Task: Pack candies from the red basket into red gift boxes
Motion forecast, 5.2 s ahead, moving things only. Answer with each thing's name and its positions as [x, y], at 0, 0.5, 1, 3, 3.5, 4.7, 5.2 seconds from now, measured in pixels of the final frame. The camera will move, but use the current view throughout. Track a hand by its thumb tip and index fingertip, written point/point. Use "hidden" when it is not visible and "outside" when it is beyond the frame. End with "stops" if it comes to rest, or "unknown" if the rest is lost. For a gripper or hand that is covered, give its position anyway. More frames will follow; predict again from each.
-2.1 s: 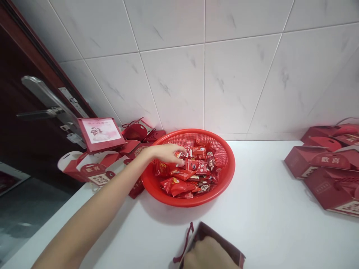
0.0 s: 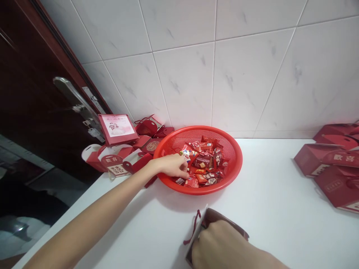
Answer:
red gift box filled with candies: [216, 233] [208, 241] [205, 234] [224, 251] [224, 268] [243, 252] [245, 244]
left hand: [187, 174]/[182, 175] [193, 181]/[192, 170] [183, 168]/[183, 164] unknown
right hand: [212, 256]/outside [220, 254]/[215, 265] [207, 248]/[213, 264] [242, 231]/[238, 243] [244, 242]/[247, 261] [277, 261]/outside [272, 249]/[248, 233]

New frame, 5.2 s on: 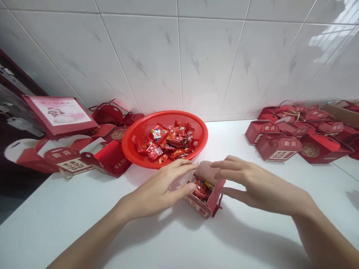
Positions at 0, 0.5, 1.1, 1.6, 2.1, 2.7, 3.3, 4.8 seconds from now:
red gift box filled with candies: [205, 191] [203, 192] [209, 206] [218, 241] [214, 234] [205, 206] [202, 199] hidden
left hand: [195, 186]/[198, 165] [195, 187]/[196, 165] [203, 220]/[207, 190] outside/[208, 223] outside/[215, 206] [211, 241]/[204, 172] [195, 195]/[197, 164] [137, 146]/[140, 143]
right hand: [222, 188]/[208, 183] [216, 198]/[210, 170] [223, 227]/[224, 201] outside/[245, 242] [240, 267]/[229, 223] [229, 211]/[223, 201] [215, 209]/[211, 198] [237, 171]/[233, 162]

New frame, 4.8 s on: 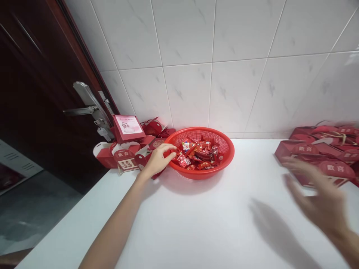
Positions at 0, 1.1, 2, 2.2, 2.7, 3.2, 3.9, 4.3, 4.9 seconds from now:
empty red gift box with cord handles: [149, 161] [149, 167] [209, 222] [209, 215] [206, 211] [206, 215] stops
left hand: [176, 152]/[177, 150] [138, 161]/[146, 155] [209, 203]/[218, 193] [207, 200]/[217, 183] [194, 201]/[199, 178] [182, 148]/[186, 146] [185, 154]/[190, 157] [183, 159]/[189, 159] [197, 146]/[198, 141]
right hand: [269, 184]/[264, 174] [192, 241]/[179, 235] [212, 205]/[212, 186] [221, 193]/[213, 181] [220, 172]/[216, 174] [212, 157]/[209, 153] [209, 166]/[203, 160] unknown

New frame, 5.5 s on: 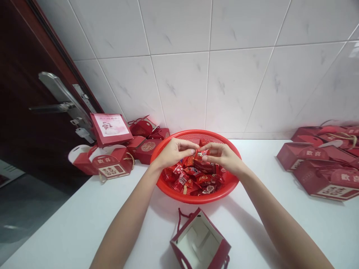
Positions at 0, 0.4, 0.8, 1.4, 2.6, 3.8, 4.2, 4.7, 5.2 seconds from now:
handful of red wrapped candies: [200, 152] [200, 155] [209, 148] [209, 151] [205, 156] [211, 147] [214, 150] stops
left hand: [196, 152]/[200, 149] [199, 153]/[201, 155] [185, 147]/[186, 149] [186, 157]/[190, 156] [198, 158]/[199, 160] [189, 168]/[185, 171] [192, 173]/[190, 171] [197, 156]/[187, 162] [195, 169]/[196, 170]
right hand: [201, 158]/[200, 152] [201, 160]/[202, 156] [207, 153]/[212, 149] [206, 155]/[208, 152] [203, 162]/[205, 155] [208, 150]/[215, 151] [210, 148]/[212, 146] stops

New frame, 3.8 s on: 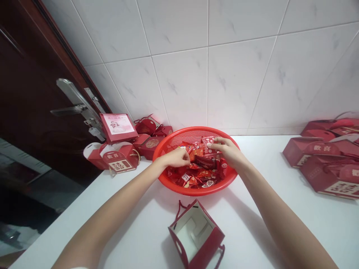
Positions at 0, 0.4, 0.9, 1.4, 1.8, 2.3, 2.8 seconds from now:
left hand: [190, 163]/[186, 166] [193, 168]/[191, 166] [196, 151]/[187, 158] [196, 164]/[197, 165] [201, 157]/[200, 156] [197, 174]/[203, 172] [200, 161]/[202, 156]
right hand: [206, 146]/[214, 146] [209, 143]/[211, 141] [209, 143]/[211, 143] [209, 144]/[212, 142] [211, 142]/[214, 141] [211, 142]/[214, 140] [210, 138]/[213, 138]

